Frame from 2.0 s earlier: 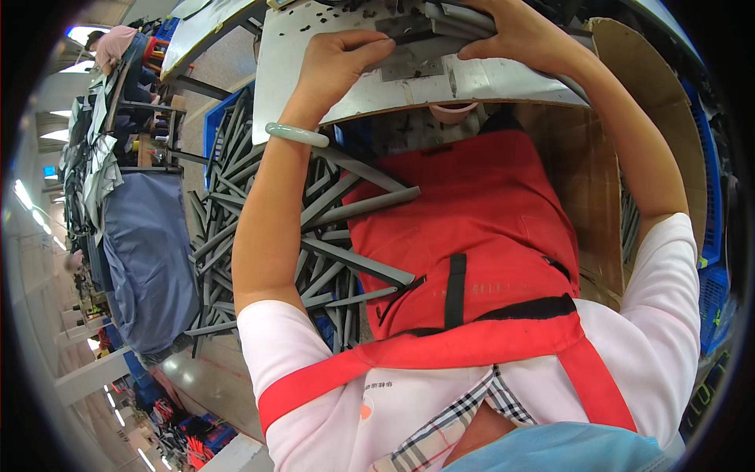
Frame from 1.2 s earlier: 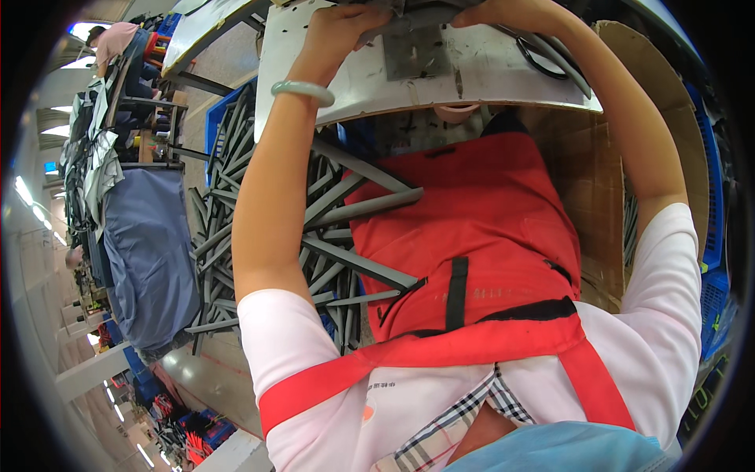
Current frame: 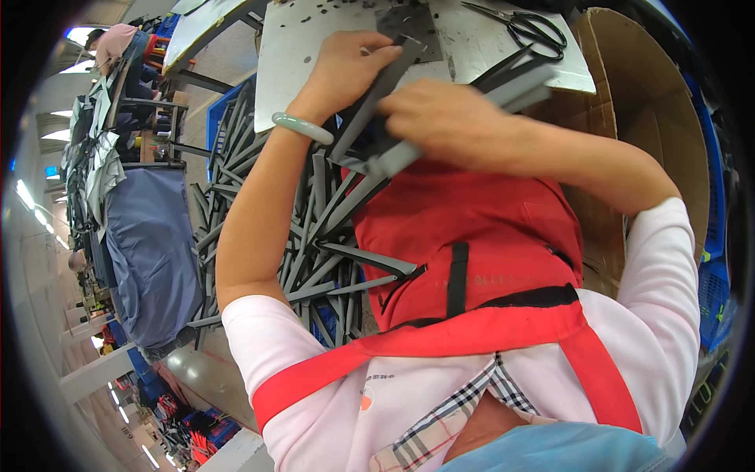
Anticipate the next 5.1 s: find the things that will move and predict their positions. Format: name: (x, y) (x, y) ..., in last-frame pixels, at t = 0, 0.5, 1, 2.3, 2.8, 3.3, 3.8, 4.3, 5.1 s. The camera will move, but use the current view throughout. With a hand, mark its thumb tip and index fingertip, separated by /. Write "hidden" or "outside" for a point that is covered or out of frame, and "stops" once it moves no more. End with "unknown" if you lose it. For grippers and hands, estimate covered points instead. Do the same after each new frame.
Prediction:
bundle of gray fabric strips: (460, 120) (502, 51) (532, 52) (523, 19) (564, 33) (586, 55) (638, 184) hidden hidden
bundle of gray fabric strips: hidden hidden hidden (346, 58) (339, 111) (338, 131) (329, 132) (394, 157) (515, 220)
chain of linked gray strips: (372, 104) (376, 128) (389, 82) (320, 163) (319, 216) (324, 219) (330, 197) (343, 189) (368, 175)
left hand: (399, 52)/(388, 46) (387, 111)/(386, 120) (410, 108)/(399, 73) (375, 16)/(380, 17) (345, 46)/(352, 53) (351, 54)/(352, 60) (335, 53)/(336, 60) (422, 75)/(418, 73) (407, 183)/(411, 174)
right hand: (413, 138)/(405, 130) (474, 85)/(464, 41) (501, 62)/(490, 23) (485, 8)/outside (548, 8)/outside outside (627, 198)/(637, 190) (609, 141)/(609, 123) (562, 231)/(540, 228)

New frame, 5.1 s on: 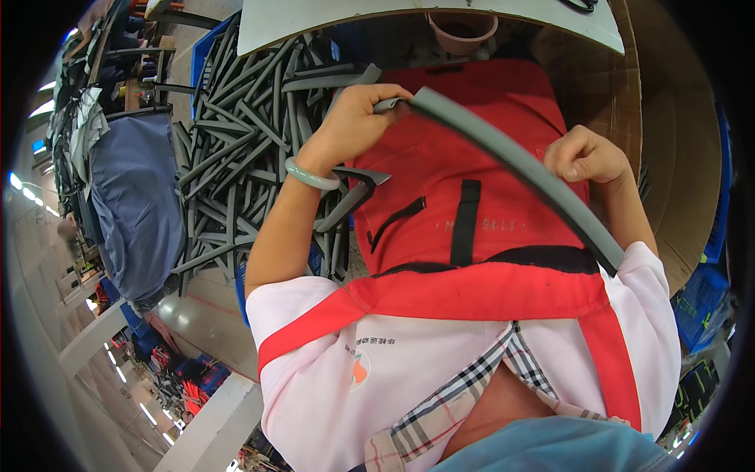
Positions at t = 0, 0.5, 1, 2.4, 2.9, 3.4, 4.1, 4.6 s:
bundle of gray fabric strips: (525, 163) (526, 59) outside outside (534, 61) (520, 52) (524, 25) (512, 19)
chain of linked gray strips: (360, 100) (346, 105) (331, 81) outside outside (386, 1) outside (407, 45)
black scissors: (578, 4) (578, 4) (578, 4) (578, 4) (486, 22) (474, 17) outside outside
left hand: (405, 111)/(410, 103) (415, 53)/(421, 60) outside outside outside outside outside (408, 21)/(405, 33)
right hand: (577, 182)/(554, 175) (497, 67)/(477, 35) outside outside (478, 55)/(478, 28) (455, 46)/(479, 41) (485, 21)/(469, 1) (462, 26)/(452, 12)

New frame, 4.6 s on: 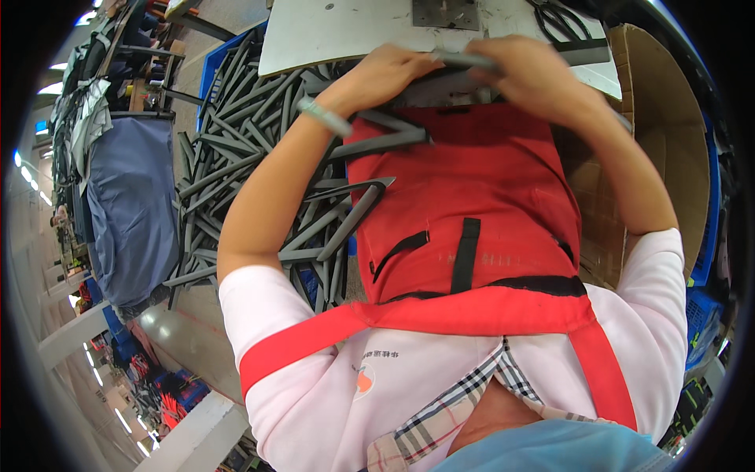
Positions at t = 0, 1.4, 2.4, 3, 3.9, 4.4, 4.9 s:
bundle of gray fabric strips: (531, 71) outside (609, 83) (687, 149) (569, 55) outside outside
chain of linked gray strips: (431, 85) (367, 27) (417, 76) (487, 92) (418, 80) (373, 17) outside
left hand: (436, 62)/(430, 72) outside (420, 96)/(421, 65) (503, 112)/(475, 117) (471, 28)/(484, 65) outside outside
right hand: (485, 72)/(476, 58) (520, 1)/outside (646, 14)/(645, 33) (671, 105)/(682, 99) (567, 71)/(566, 32) (519, 10)/outside outside

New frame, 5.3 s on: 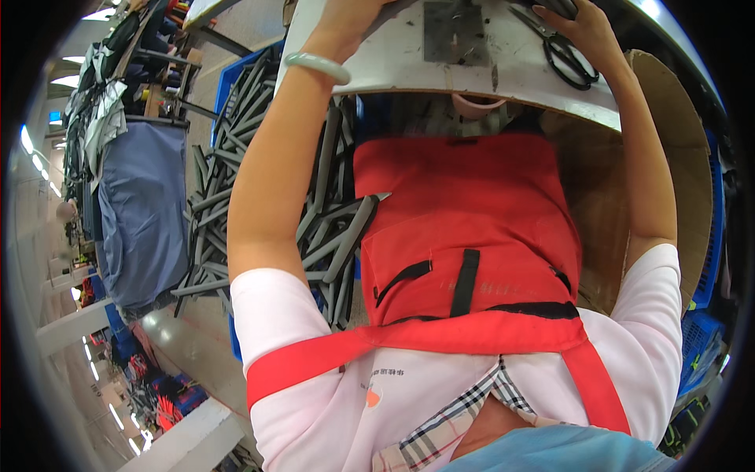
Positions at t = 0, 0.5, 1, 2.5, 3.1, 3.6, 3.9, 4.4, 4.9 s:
bundle of gray fabric strips: (557, 7) (494, 122) (526, 77) (556, 45) (547, 21) (570, 30) (487, 134) (564, 54) (583, 43)
chain of linked gray strips: (383, 17) (465, 101) (400, 177) (391, 74) (388, 52) (370, 49) (461, 106) (401, 99) (382, 204)
left hand: outside (531, 64)/(521, 59) (449, 145)/(453, 169) (452, 55)/(450, 51) (447, 19)/(436, 17) outside/(416, 8) (511, 67)/(500, 61) (441, 81)/(442, 82) (440, 16)/(436, 12)
right hand: (543, 20)/(557, 6) (415, 123)/(412, 114) (535, 122)/(510, 71) (553, 65)/(541, 11) (534, 44)/(535, 21) (547, 36)/(546, 8) (432, 153)/(429, 141) (549, 77)/(545, 47) (546, 34)/(544, 17)

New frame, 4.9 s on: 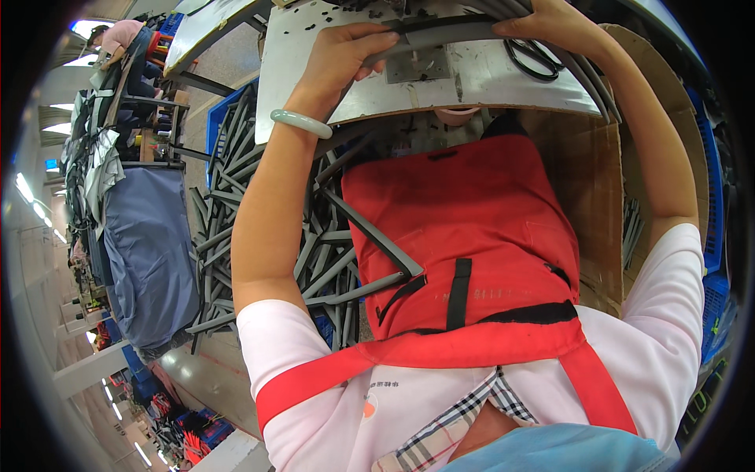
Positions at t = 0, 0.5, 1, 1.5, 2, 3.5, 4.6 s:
bundle of gray fabric strips: (348, 83) (339, 89) (332, 95) (331, 133) (318, 134) (569, 162) (495, 42)
chain of linked gray strips: (368, 230) (365, 233) (367, 231) hidden hidden (350, 175) (288, 125)
left hand: (394, 37)/(393, 32) (392, 22)/(393, 17) (360, 16)/(368, 14) (349, 70)/(351, 73) (332, 69)/(334, 72) (452, 181)/(452, 168) (398, 46)/(392, 43)

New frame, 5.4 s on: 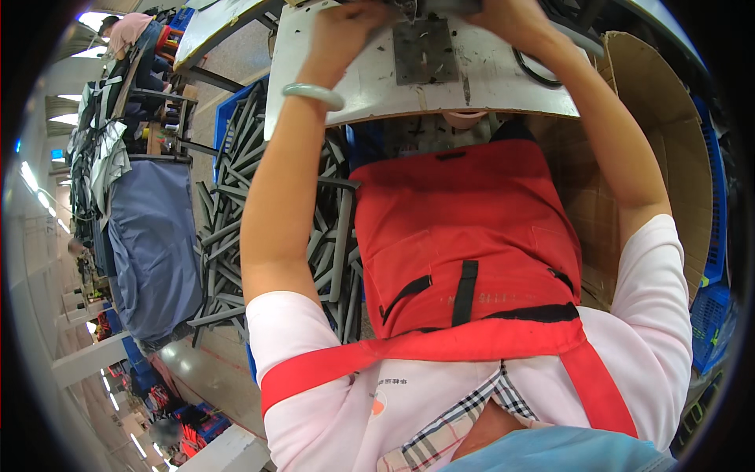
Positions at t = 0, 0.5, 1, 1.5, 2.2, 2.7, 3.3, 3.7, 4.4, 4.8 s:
bundle of gray fabric strips: (507, 14) (490, 127) (500, 62) (506, 50) (496, 17) (400, 97) (525, 86) (526, 63) (497, 35) (496, 22)
chain of linked gray strips: (360, 41) (467, 105) (403, 150) (338, 112) (360, 58) (353, 176) (435, 199) (413, 97) (380, 54) (377, 43)
left hand: (373, 6)/(378, 14) (485, 58)/(477, 58) (447, 129)/(454, 135) (409, 61)/(405, 56) (395, 20)/(397, 21) (517, 98)/(514, 90) (441, 122)/(453, 118) (435, 92)/(432, 74) (399, 40)/(397, 33) (395, 28)/(396, 23)
right hand: (470, 19)/outside (425, 168)/(417, 159) (460, 87)/(475, 59) (479, 66)/(465, 26) (469, 36)/(468, 7) (391, 165)/(375, 149) (500, 113)/(493, 68) (504, 93)/(494, 50) (469, 52)/(463, 17) (464, 40)/(463, 6)

